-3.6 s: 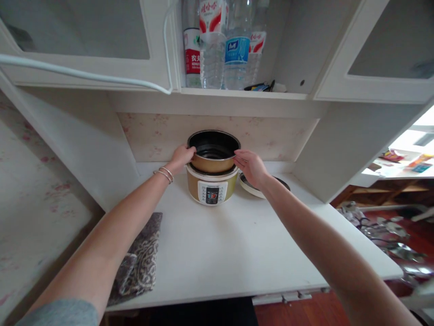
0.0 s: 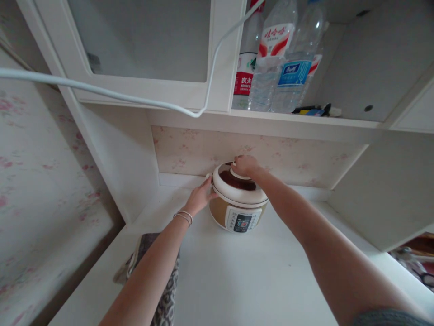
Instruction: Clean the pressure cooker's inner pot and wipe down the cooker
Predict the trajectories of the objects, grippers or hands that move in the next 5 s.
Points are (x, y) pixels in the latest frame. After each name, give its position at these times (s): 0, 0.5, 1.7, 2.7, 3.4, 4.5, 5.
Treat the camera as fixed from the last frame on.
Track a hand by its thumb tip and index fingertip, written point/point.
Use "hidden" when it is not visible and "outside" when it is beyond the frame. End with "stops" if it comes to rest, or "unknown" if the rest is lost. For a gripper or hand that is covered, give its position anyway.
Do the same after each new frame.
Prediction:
gray patterned cloth: (159, 281) (159, 281) (159, 281) (203, 178) hidden (229, 180) (218, 175)
left hand: (218, 194)/(212, 175) (217, 194)/(213, 176) (217, 200)/(211, 181) (203, 162)/(201, 156) unknown

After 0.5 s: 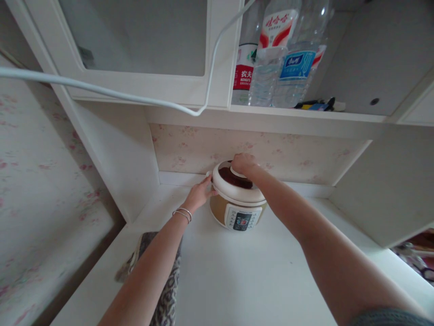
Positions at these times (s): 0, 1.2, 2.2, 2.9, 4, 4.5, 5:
gray patterned cloth: (161, 281) (161, 281) (201, 176) hidden (228, 178) (216, 173) (257, 165)
left hand: (218, 192)/(213, 174) (217, 198)/(211, 179) (202, 160)/(200, 154) unknown

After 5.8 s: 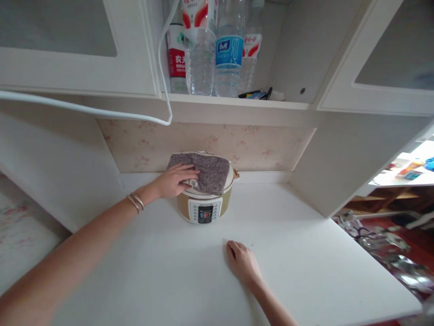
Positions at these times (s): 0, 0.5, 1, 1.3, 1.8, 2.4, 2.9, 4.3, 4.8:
gray patterned cloth: (201, 173) (201, 175) (217, 174) (234, 161) (182, 145) (195, 153) (197, 185) hidden (290, 248)
left hand: (188, 185)/(198, 180) (177, 186)/(189, 177) (177, 178)/(179, 169) (185, 180)/(187, 172) (184, 180)/(186, 172) (166, 214)/(166, 204) (165, 252)/(168, 244) (168, 260)/(173, 255) (168, 260)/(173, 255)
right hand: (231, 247)/(227, 252) (182, 166)/(179, 161) (227, 174)/(227, 170) (241, 157)/(239, 160) (187, 134)/(187, 138) (198, 143)/(202, 145) (205, 185)/(201, 178) unknown

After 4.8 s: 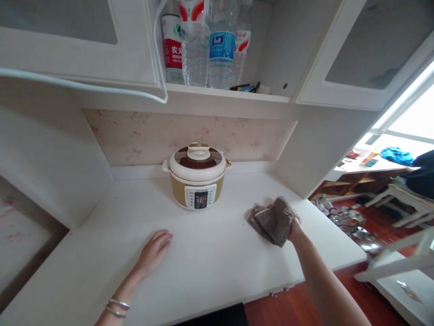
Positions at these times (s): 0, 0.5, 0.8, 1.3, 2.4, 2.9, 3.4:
white and brown cooker lid: (197, 160) (197, 160) (197, 160) (197, 160) hidden (256, 160) (257, 161)
gray patterned cloth: (274, 221) (285, 229) (290, 228) (282, 220) (288, 225) stops
gold and white pressure cooker body: (197, 187) (197, 187) (197, 187) (197, 187) hidden (253, 183) (253, 184)

